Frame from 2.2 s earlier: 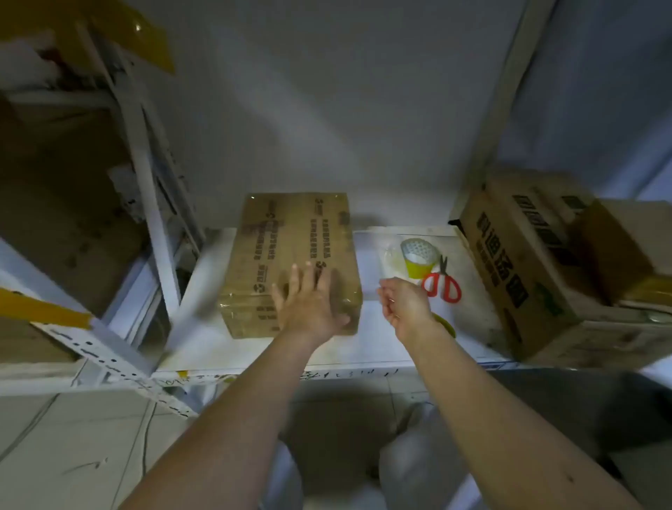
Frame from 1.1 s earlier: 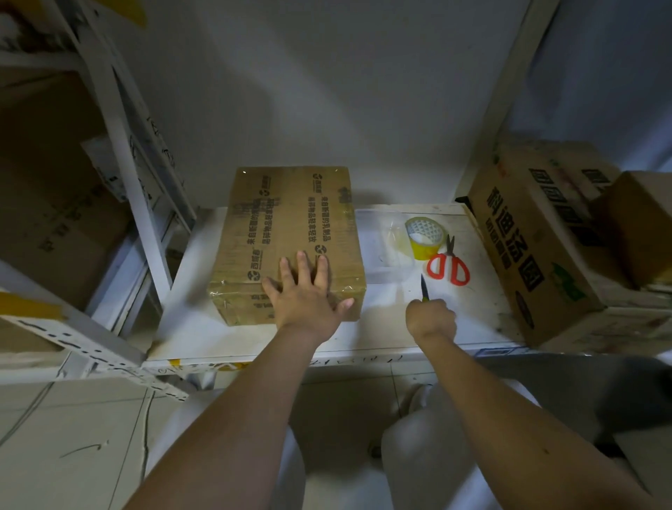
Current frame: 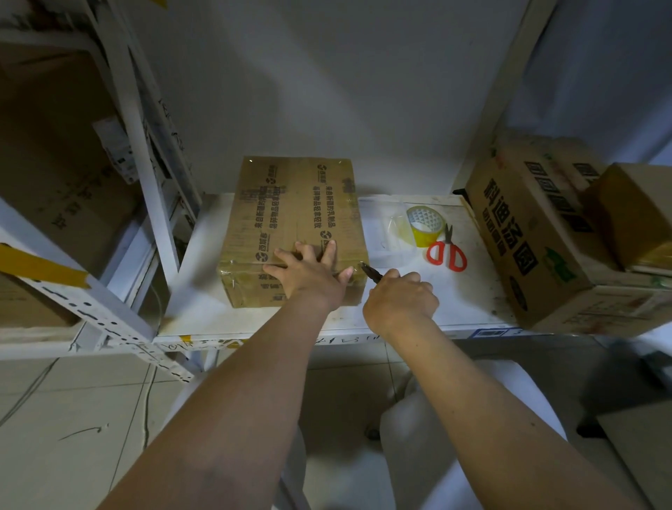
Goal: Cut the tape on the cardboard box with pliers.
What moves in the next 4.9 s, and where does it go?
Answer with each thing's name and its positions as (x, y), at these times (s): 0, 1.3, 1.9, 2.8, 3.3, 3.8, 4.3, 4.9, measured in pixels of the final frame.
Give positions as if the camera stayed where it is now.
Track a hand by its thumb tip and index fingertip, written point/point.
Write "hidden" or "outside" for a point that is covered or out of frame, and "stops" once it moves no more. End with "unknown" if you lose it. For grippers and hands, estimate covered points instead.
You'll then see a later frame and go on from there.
small taped cardboard box: (294, 229) (294, 230) (295, 229) (293, 231) (271, 245) (278, 240) stops
yellow-handled pliers: (378, 279) (372, 276) (402, 226) (353, 253) (346, 248) (282, 312) (270, 316) (271, 321)
left hand: (348, 265)/(329, 235) (348, 266)/(329, 236) (348, 266)/(329, 237) (254, 256)/(224, 261) (230, 294)/(205, 276) (251, 288)/(245, 265) (251, 289)/(247, 267) (249, 294)/(248, 267)
right hand: (377, 289)/(396, 278) (367, 280)/(379, 287) (396, 232)/(417, 233) (350, 262)/(363, 258) (337, 255)/(351, 245) (287, 319)/(303, 297) (291, 337)/(300, 301) (287, 328)/(294, 311)

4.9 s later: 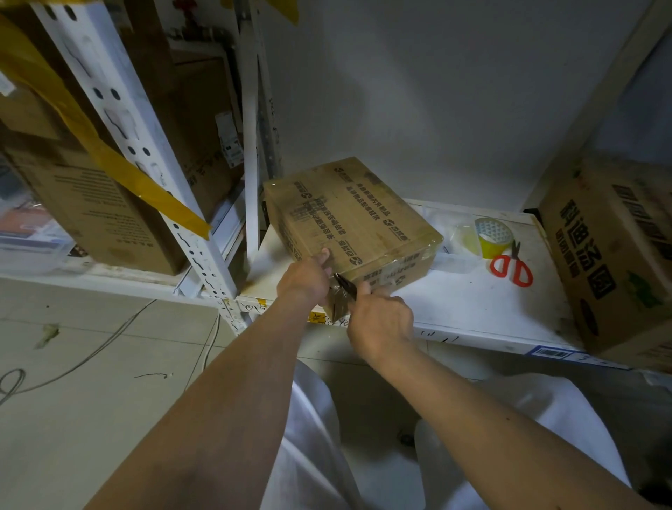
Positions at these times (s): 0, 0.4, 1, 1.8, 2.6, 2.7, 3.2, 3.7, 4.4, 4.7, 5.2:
small taped cardboard box: (350, 230) (350, 230) (342, 230) (350, 221) (343, 237) (339, 241) (343, 245) (337, 237) (325, 222) (323, 220) (303, 226)
yellow-handled pliers: (350, 288) (347, 285) (381, 210) (463, 230) (423, 246) (417, 254) (411, 270) (395, 278) (387, 216) (379, 211) (350, 236)
small metal nail: (336, 276) (335, 271) (370, 191) hidden hidden (448, 249) stops
left hand: (324, 269)/(325, 246) (325, 267)/(326, 246) (332, 261)/(326, 258) (405, 253)/(381, 238) (345, 251)/(324, 240) (343, 253)/(315, 236) (321, 257)/(284, 249) (311, 244)/(272, 224) (315, 234)/(279, 229) (327, 234)/(292, 223) (301, 287)/(285, 232)
right hand: (357, 302)/(364, 290) (350, 294)/(360, 288) (378, 214)/(392, 216) (462, 236)/(479, 238) (423, 260)/(429, 258) (418, 268)/(425, 265) (412, 282)/(422, 280) (392, 289)/(393, 297) (378, 227)/(377, 219) (369, 223)/(368, 215) (339, 247)/(339, 249)

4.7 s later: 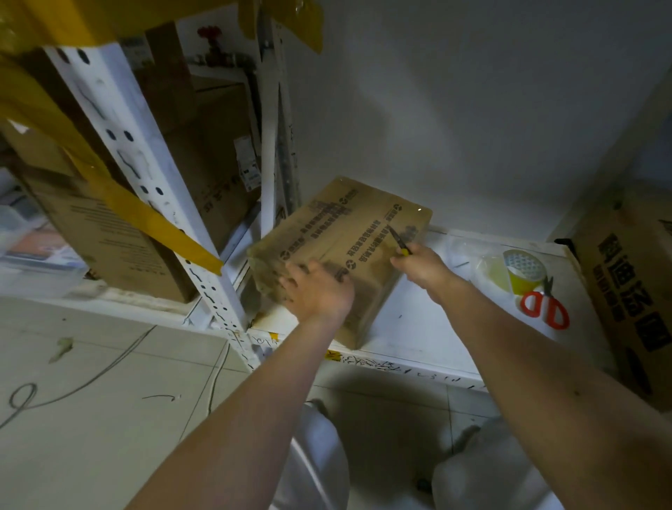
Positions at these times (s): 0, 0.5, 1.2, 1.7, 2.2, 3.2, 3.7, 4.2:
small taped cardboard box: (341, 254) (320, 261) (355, 285) (361, 283) stops
yellow-handled pliers: (401, 245) (370, 273) (365, 318) (451, 294) (411, 321) (394, 321) (429, 272) (509, 270)
left hand: (345, 270)/(309, 256) (316, 326)/(300, 266) (319, 323)/(338, 281) (355, 327)/(318, 274) (380, 318)/(347, 272) (377, 318)/(347, 274) (382, 318)/(347, 275) (453, 310)/(421, 266)
right hand: (390, 258)/(389, 249) (358, 285)/(358, 286) (349, 330)/(352, 332) (440, 306)/(445, 297) (417, 333)/(424, 319) (408, 343)/(410, 337) (427, 275)/(436, 278) (508, 277)/(520, 280)

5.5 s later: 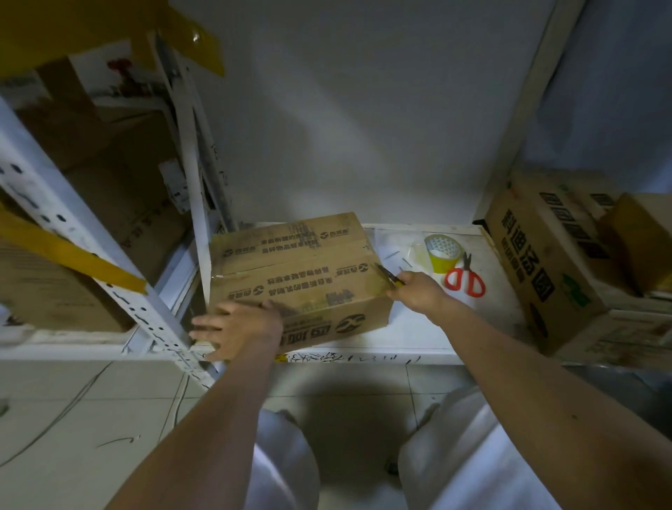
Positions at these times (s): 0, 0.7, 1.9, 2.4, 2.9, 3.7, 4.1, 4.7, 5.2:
small taped cardboard box: (300, 280) (313, 282) (280, 274) stops
yellow-handled pliers: (392, 278) (405, 278) (355, 316) (348, 317) (354, 324) (353, 325) (354, 249) (358, 318) (354, 319)
left hand: (268, 302)/(217, 305) (267, 294)/(235, 300) (325, 301)/(291, 272) stops
right hand: (386, 290)/(390, 291) (401, 289)/(405, 290) (363, 322)/(366, 308) (370, 334)/(369, 315) (364, 336)/(365, 322) (350, 331)/(360, 329) (343, 256)/(350, 262) (370, 334)/(372, 314) (365, 329)/(367, 319)

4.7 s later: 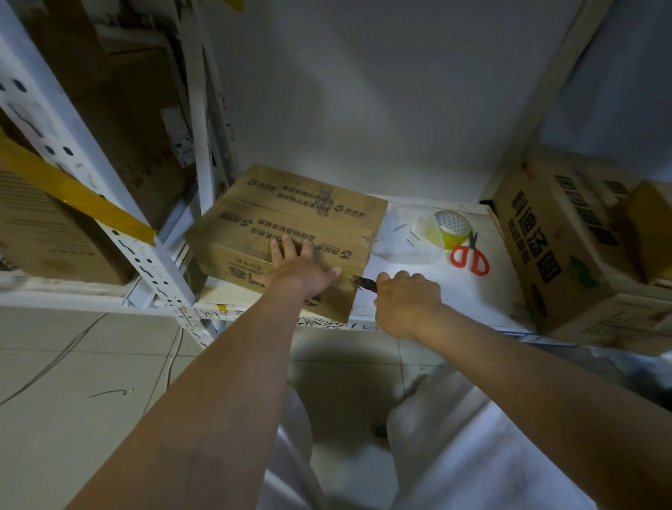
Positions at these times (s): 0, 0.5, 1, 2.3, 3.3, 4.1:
small taped cardboard box: (288, 237) (288, 236) (281, 237) (290, 229) (321, 229) (320, 231)
yellow-handled pliers: (370, 285) (366, 286) (342, 187) (418, 208) (392, 250) (397, 263)
small metal nail: (355, 280) (350, 278) (326, 172) hidden hidden hidden
left hand: (338, 268)/(305, 237) (338, 268)/(306, 237) (337, 271)/(305, 240) (369, 255)/(366, 217) (317, 282)/(324, 237) (358, 290)/(370, 244)
right hand: (381, 301)/(384, 282) (377, 296)/(379, 287) (340, 194)/(351, 198) (413, 218)/(423, 216) (387, 266)/(394, 268) (409, 282)/(414, 271)

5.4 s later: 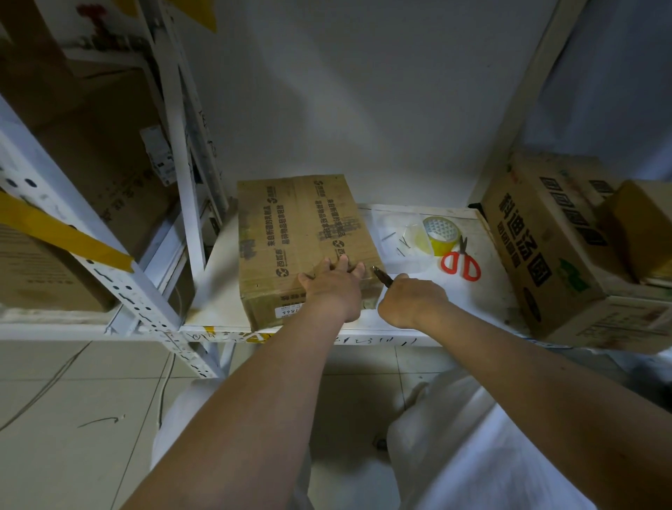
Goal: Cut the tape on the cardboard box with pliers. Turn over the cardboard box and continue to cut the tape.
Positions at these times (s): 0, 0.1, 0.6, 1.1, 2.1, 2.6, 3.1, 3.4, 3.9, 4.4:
small taped cardboard box: (307, 248) (306, 248) (305, 247) (306, 244) (309, 241) (309, 240) (309, 243) (307, 245) (304, 222) (300, 218)
yellow-handled pliers: (385, 279) (383, 278) (385, 275) (409, 221) (441, 283) (444, 284) (442, 296) stops
left hand: (342, 305)/(359, 259) (341, 306)/(359, 259) (340, 304)/(360, 260) (374, 279)/(373, 253) (372, 278)/(374, 253) (371, 277)/(373, 253) (291, 268)/(276, 259) (284, 267)/(266, 262) (267, 250)/(254, 256) (268, 241)/(299, 252)
right hand: (391, 298)/(401, 287) (391, 297)/(399, 288) (385, 296)/(393, 295) (413, 253)/(418, 257) (436, 304)/(449, 291) (431, 299)/(452, 291) (381, 277)/(384, 291) (370, 276)/(371, 300) (368, 211)/(369, 224) (334, 202)/(337, 200)

